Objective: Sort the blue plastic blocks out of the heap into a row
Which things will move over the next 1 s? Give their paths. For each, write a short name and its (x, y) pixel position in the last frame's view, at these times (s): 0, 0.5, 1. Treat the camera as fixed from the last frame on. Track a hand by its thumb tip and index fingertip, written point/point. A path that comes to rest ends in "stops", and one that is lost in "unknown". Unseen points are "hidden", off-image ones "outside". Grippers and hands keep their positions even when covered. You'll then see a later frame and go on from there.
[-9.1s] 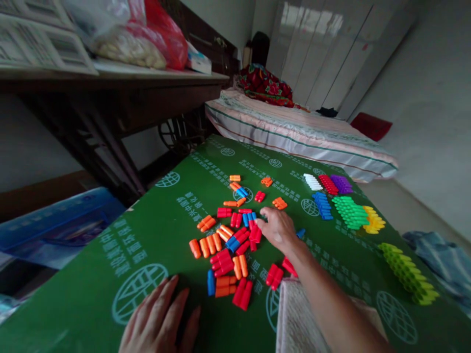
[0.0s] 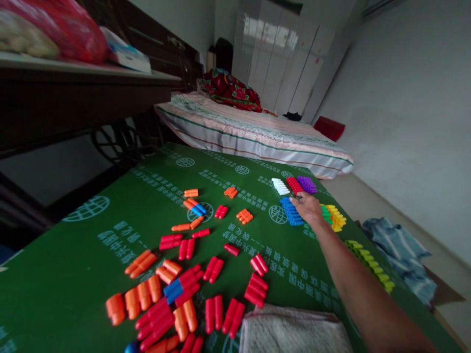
right hand: (291, 199)/(295, 196) (292, 204)/(292, 201) (254, 245)/(251, 242)

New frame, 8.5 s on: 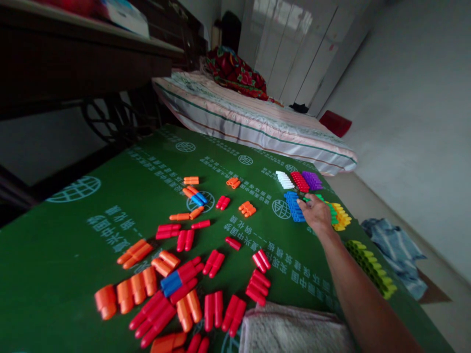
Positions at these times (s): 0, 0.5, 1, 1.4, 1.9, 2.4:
blue two-peg block: (171, 283) (171, 283) (171, 283) (170, 290) (167, 296) (197, 281)
right hand: (300, 200)/(304, 197) (300, 209)/(300, 207) (231, 268)/(224, 263) (180, 298)/(168, 298) (171, 309)/(162, 296) (184, 318)/(192, 284)

